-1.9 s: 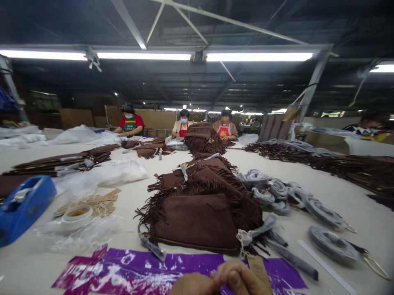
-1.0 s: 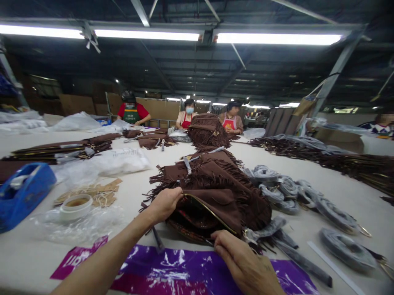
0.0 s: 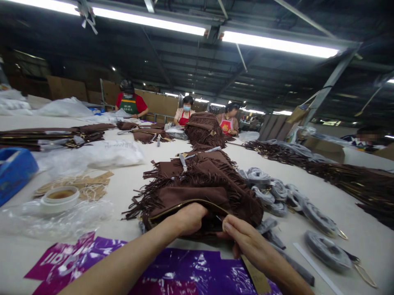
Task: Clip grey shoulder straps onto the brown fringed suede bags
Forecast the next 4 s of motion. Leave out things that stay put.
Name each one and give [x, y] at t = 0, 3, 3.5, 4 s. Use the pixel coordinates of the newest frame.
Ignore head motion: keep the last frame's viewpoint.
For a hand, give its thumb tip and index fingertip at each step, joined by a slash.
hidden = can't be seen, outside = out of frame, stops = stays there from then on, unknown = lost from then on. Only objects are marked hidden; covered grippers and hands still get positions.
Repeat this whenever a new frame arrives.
coiled grey shoulder strap: [327, 250] [194, 183] [169, 195] [171, 201]
left hand: [203, 219]/[213, 221] [186, 194]/[194, 187] [192, 190]/[191, 190] [199, 189]/[199, 194]

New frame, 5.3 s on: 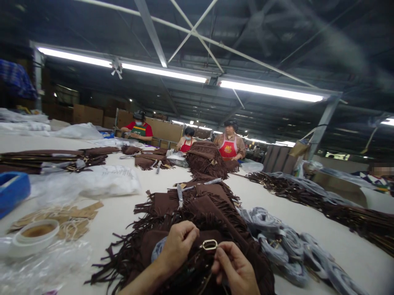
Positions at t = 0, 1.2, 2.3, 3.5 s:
brown fringed suede bag: [191, 261] [184, 264] [182, 267] [186, 273]
coiled grey shoulder strap: [161, 250] [166, 250] [165, 250] [170, 255]
left hand: [198, 230]/[197, 244] [208, 259]/[209, 259] [201, 255]/[203, 260] outside/[185, 287]
right hand: [215, 249]/[212, 251] [218, 247]/[212, 241] [210, 253]/[204, 256] [197, 230]/[192, 236]

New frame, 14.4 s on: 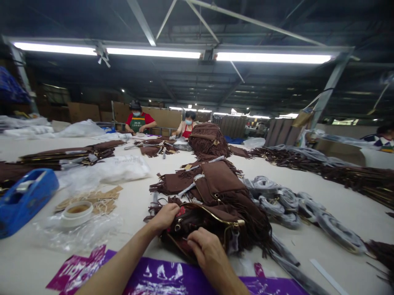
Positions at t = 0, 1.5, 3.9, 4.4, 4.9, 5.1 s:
brown fringed suede bag: [203, 227] [216, 231] hidden hidden [208, 224] [214, 228]
coiled grey shoulder strap: hidden hidden [187, 209] [179, 212] [177, 206] [169, 206]
left hand: [182, 208]/[178, 215] [180, 217]/[180, 220] [172, 219]/[184, 216] [183, 201]/[180, 204] [180, 190]/[180, 194] [173, 178]/[175, 179]
right hand: [193, 241]/[188, 249] [184, 238]/[176, 238] unknown

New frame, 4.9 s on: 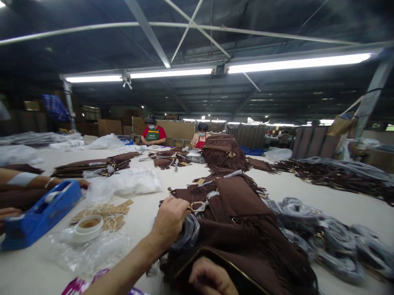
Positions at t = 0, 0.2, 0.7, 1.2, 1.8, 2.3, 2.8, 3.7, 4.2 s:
brown fringed suede bag: [225, 256] [233, 263] [243, 268] [241, 266] [242, 268] [241, 272] [245, 268] [236, 265] [236, 264]
coiled grey shoulder strap: [186, 231] [177, 230] [160, 248] [164, 248] [167, 249] [166, 251] [167, 253] stops
left hand: [190, 211]/[191, 216] [182, 197]/[185, 198] [186, 233]/[195, 221] [191, 252]/[201, 224] [196, 249]/[202, 260] [195, 241]/[199, 250] [205, 254]/[202, 261] [202, 270]/[204, 279] [201, 274]/[204, 282]
right hand: [193, 277]/[189, 288] [192, 283]/[189, 289] [197, 259]/[206, 266] [196, 254]/[204, 258] [197, 256]/[204, 260] outside unknown

